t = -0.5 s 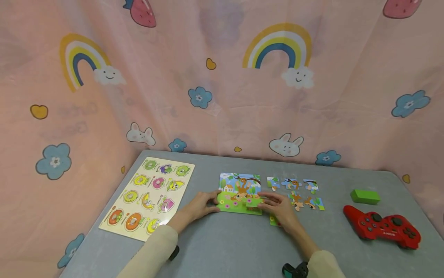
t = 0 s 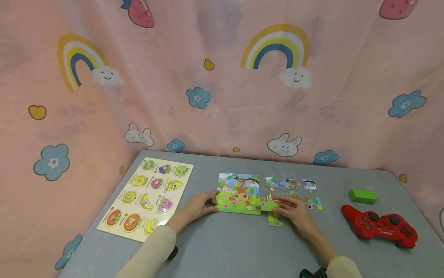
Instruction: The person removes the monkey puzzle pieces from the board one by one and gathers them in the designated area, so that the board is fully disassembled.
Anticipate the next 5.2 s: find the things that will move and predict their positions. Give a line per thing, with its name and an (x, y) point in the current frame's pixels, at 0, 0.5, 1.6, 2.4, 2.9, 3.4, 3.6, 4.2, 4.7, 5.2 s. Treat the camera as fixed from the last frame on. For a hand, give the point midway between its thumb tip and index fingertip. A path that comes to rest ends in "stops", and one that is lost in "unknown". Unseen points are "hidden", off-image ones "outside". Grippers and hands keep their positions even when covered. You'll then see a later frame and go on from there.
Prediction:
green puzzle piece with pink flower: (268, 204) (284, 212) (298, 221) stops
right hand: (278, 202) (294, 208) (308, 217) (309, 216) (300, 208) (276, 200) (268, 200) (259, 201) stops

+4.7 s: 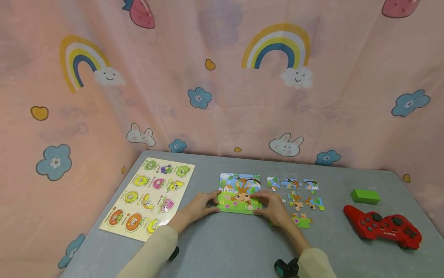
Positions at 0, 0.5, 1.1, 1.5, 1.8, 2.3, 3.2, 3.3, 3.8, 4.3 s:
green corner puzzle piece: (254, 205) (254, 205) (254, 205) (254, 205) (254, 205) (253, 204) (255, 202) (257, 202) (271, 202) (295, 208)
right hand: (257, 203) (258, 202) (258, 201) (257, 202) (256, 203) (256, 202) (264, 199) (265, 199) (278, 201) (301, 206)

